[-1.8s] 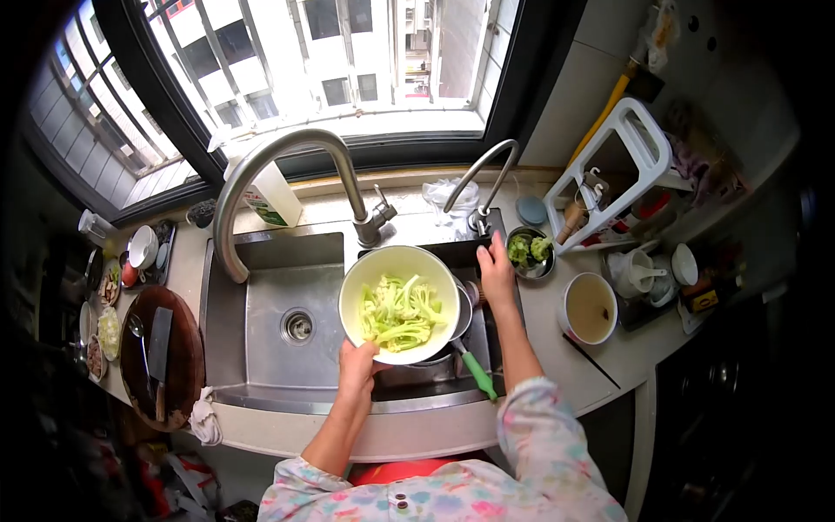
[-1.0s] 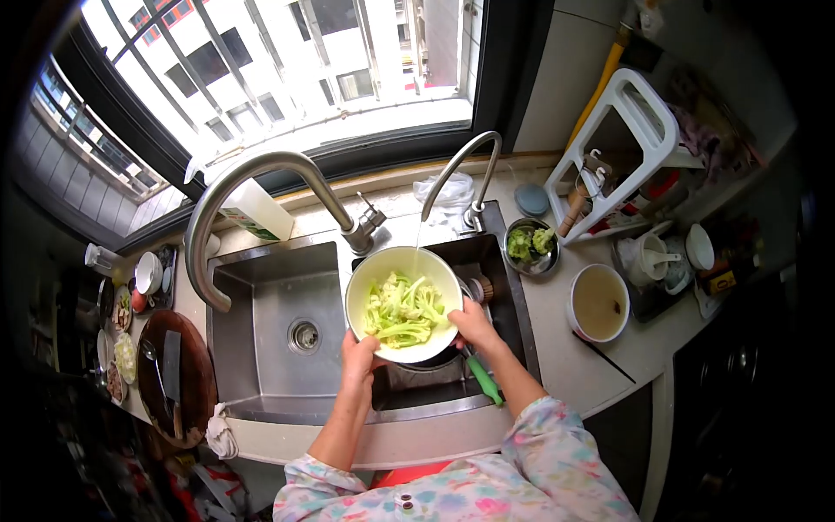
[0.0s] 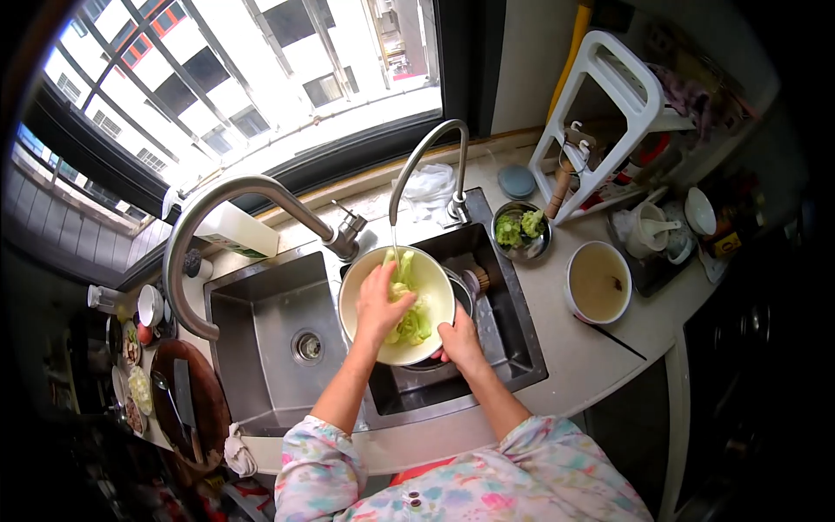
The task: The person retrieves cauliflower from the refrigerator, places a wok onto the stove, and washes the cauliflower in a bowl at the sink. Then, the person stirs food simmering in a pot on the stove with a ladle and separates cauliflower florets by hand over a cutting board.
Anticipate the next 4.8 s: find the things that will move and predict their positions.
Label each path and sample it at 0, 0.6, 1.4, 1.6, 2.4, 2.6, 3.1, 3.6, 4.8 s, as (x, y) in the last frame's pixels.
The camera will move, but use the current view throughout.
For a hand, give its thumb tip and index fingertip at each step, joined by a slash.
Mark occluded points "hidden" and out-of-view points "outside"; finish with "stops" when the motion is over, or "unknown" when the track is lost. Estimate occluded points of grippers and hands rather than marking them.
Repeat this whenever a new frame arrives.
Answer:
white bowl of cauliflower: (397, 305) (396, 317) (417, 307) (416, 309) (411, 317) (388, 323) (301, 356) (278, 370) (284, 376)
left hand: (407, 293)/(390, 261) (400, 298)/(401, 295) (376, 331)/(361, 317) (399, 349)/(396, 336) (396, 361)/(390, 341) (369, 368)/(366, 349) (283, 394)/(285, 382) (261, 381)/(250, 367) (175, 416)/(168, 409)
right hand: (445, 325)/(442, 297) (443, 331)/(440, 303) (460, 325)/(457, 303) (459, 322)/(455, 308) (450, 223)/(451, 219) (465, 211)/(464, 212) (347, 370)/(348, 362) (311, 372)/(311, 363) (228, 421)/(228, 416)

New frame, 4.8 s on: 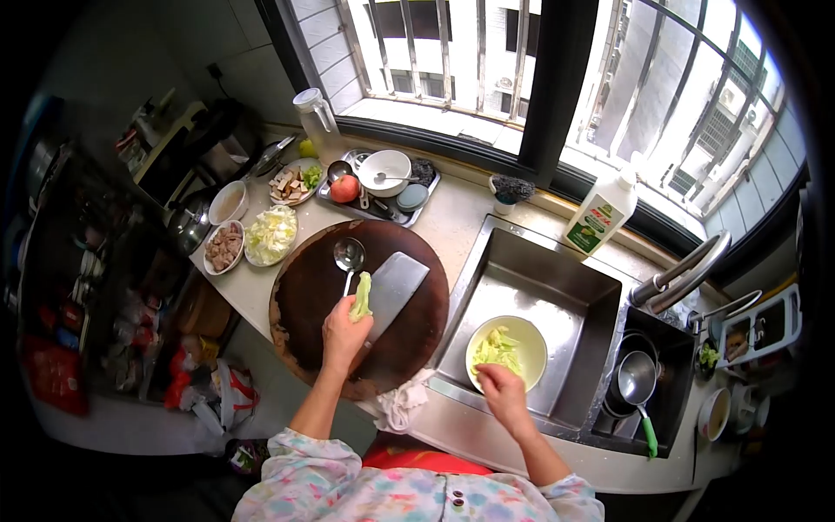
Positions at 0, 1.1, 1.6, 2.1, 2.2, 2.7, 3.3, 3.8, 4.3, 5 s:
long-stemmed cauliflower floret: (361, 298) (323, 289) (341, 278) (333, 290) stops
steel ladle with black grip: (347, 284) (375, 255) (531, 376) (551, 409) (555, 404) (546, 375) (539, 371) (528, 368) (553, 373) (563, 355)
left hand: (367, 316)/(355, 300) (315, 307)/(312, 289) (361, 310)/(359, 285) (576, 372)/(575, 374) (581, 368)/(578, 369) (583, 342)/(581, 329) (572, 340)/(568, 324) (555, 336)/(555, 333) (563, 351)/(557, 347) (577, 313)/(566, 315)
right hand: (482, 375)/(479, 368) (347, 318)/(367, 288) (505, 444)/(522, 417) (557, 479)/(561, 455) (563, 469)/(568, 445) (651, 356)/(653, 345) (665, 275)/(665, 275) (670, 286)/(678, 278) (586, 378)/(578, 364) (578, 389)/(588, 366)

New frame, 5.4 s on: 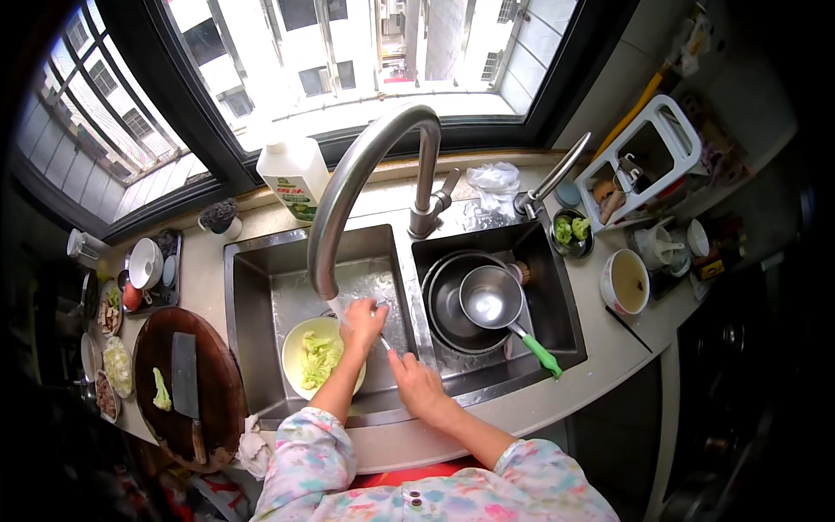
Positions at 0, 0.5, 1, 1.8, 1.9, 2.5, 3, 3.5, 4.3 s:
steel ladle with black grip: (385, 345) (369, 334) (367, 334) (360, 345) (360, 346) (361, 350) (374, 356) (385, 365) (377, 364)
left hand: (381, 310)/(374, 306) (345, 294)/(344, 296) (359, 324)/(363, 323) (352, 331)/(363, 331) (351, 329)/(361, 329) (347, 299)/(353, 309) (355, 301)/(355, 294) (374, 333)/(369, 324) (361, 333)/(366, 332)
right hand: (404, 376)/(392, 354) (391, 367)/(379, 348) (375, 353)/(375, 348) (356, 337)/(353, 320) (355, 337)/(352, 320) (375, 381)/(369, 355) (386, 380)/(383, 362) (381, 376)/(382, 362) (376, 376)/(374, 364)

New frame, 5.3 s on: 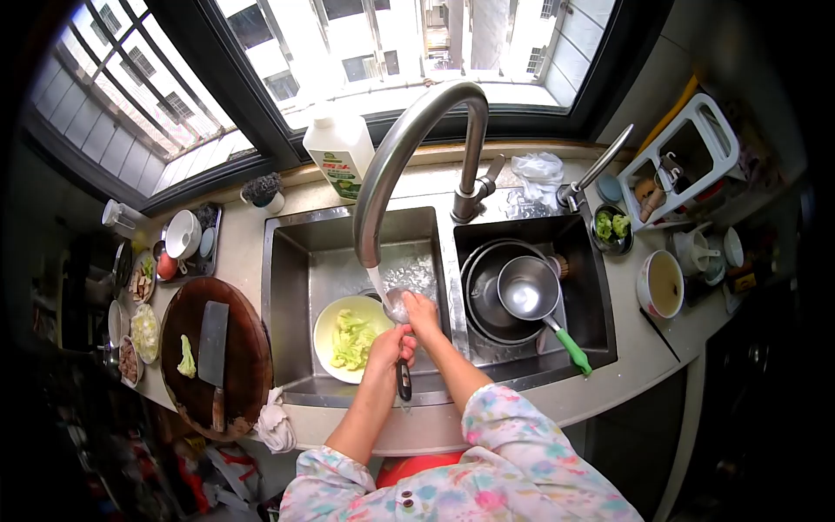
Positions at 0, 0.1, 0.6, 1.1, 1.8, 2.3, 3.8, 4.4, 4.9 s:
steel ladle with black grip: (401, 352) (400, 349) (392, 364) (397, 349) (403, 326) (402, 323) (401, 330) (395, 321) (408, 355)
left hand: (400, 325)/(412, 328) (400, 326)/(412, 330) (396, 322)/(396, 328) (404, 319)/(409, 327) (379, 290)/(389, 296) (371, 285)/(380, 285) (383, 295)/(390, 300) (384, 309)/(387, 305) (396, 326)/(401, 324)
right hand: (404, 293)/(402, 302) (410, 300)/(411, 298) (406, 317)/(408, 314) (408, 298)/(411, 296) (395, 330)/(384, 316) (415, 354)/(409, 325) (407, 363)/(405, 332) (391, 324)/(381, 315) (405, 343)/(405, 343)

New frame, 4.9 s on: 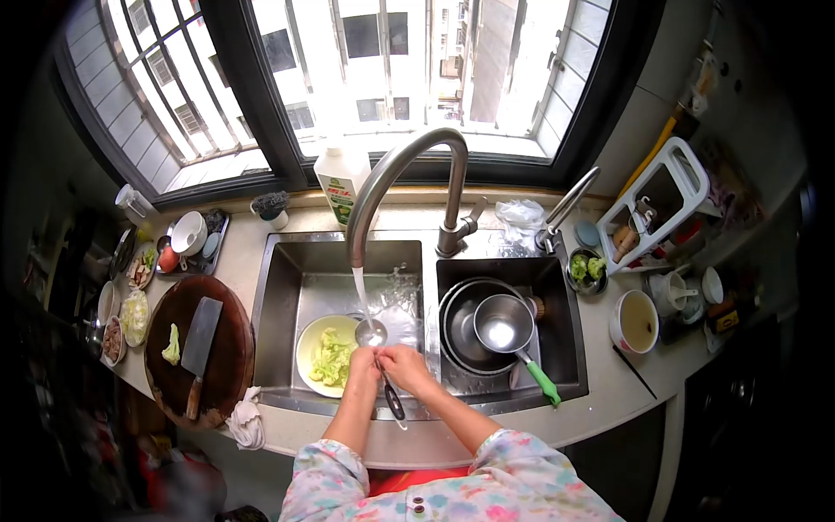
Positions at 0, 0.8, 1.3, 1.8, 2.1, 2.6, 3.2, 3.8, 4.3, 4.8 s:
steel ladle with black grip: (384, 373) (374, 374) (381, 377) (403, 363) (445, 328) (546, 394) (682, 515) hidden hidden hidden
left hand: (375, 347)/(380, 347) (365, 346)/(363, 329) (367, 340)/(367, 338) (381, 317)/(389, 321) (413, 333)/(411, 326) (417, 345)/(429, 328) (614, 467)/(630, 453) (680, 500)/(684, 497) unknown
right hand: (381, 357)/(381, 358) (465, 232)/(486, 217) (471, 214)/(469, 211) (413, 377)/(406, 379) (441, 384)/(453, 357) (517, 442)/(549, 427) outside unknown

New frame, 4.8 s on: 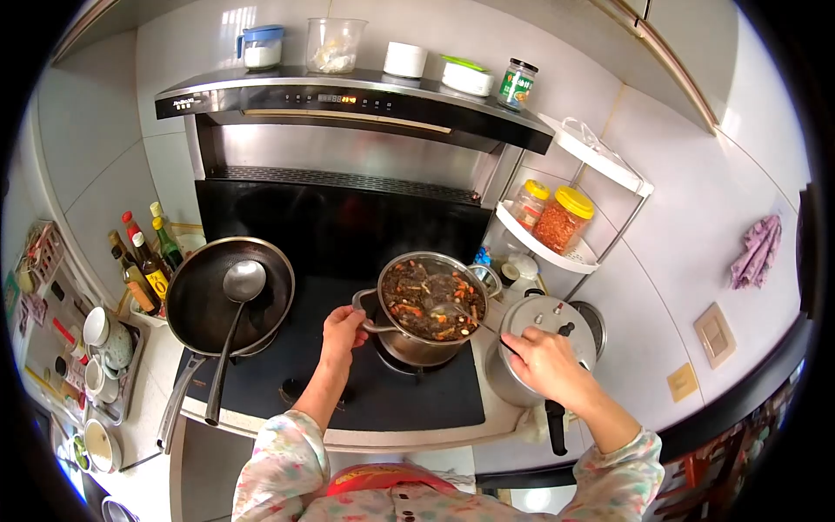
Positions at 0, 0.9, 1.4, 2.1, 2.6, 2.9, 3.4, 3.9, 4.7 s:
steel ladle with black grip: (491, 329) (488, 288) (479, 298) (471, 283) (441, 297) (446, 306) (438, 282) (468, 312) (479, 300)
left hand: (362, 311)/(363, 312) (336, 369)/(338, 366) (326, 402)/(328, 398) (331, 406)/(331, 403) (332, 410)/(334, 406) (335, 409)/(337, 405) (329, 412)/(329, 407) (353, 412)/(354, 408) (348, 415)/(350, 412)
right hand: (516, 358)/(508, 340) (517, 312)/(514, 296) (503, 319)/(504, 309) (490, 261)/(489, 260) (455, 302)/(453, 296) (457, 313)/(454, 305) (449, 316)/(439, 301) (514, 365)/(500, 351) (507, 341)/(501, 330)

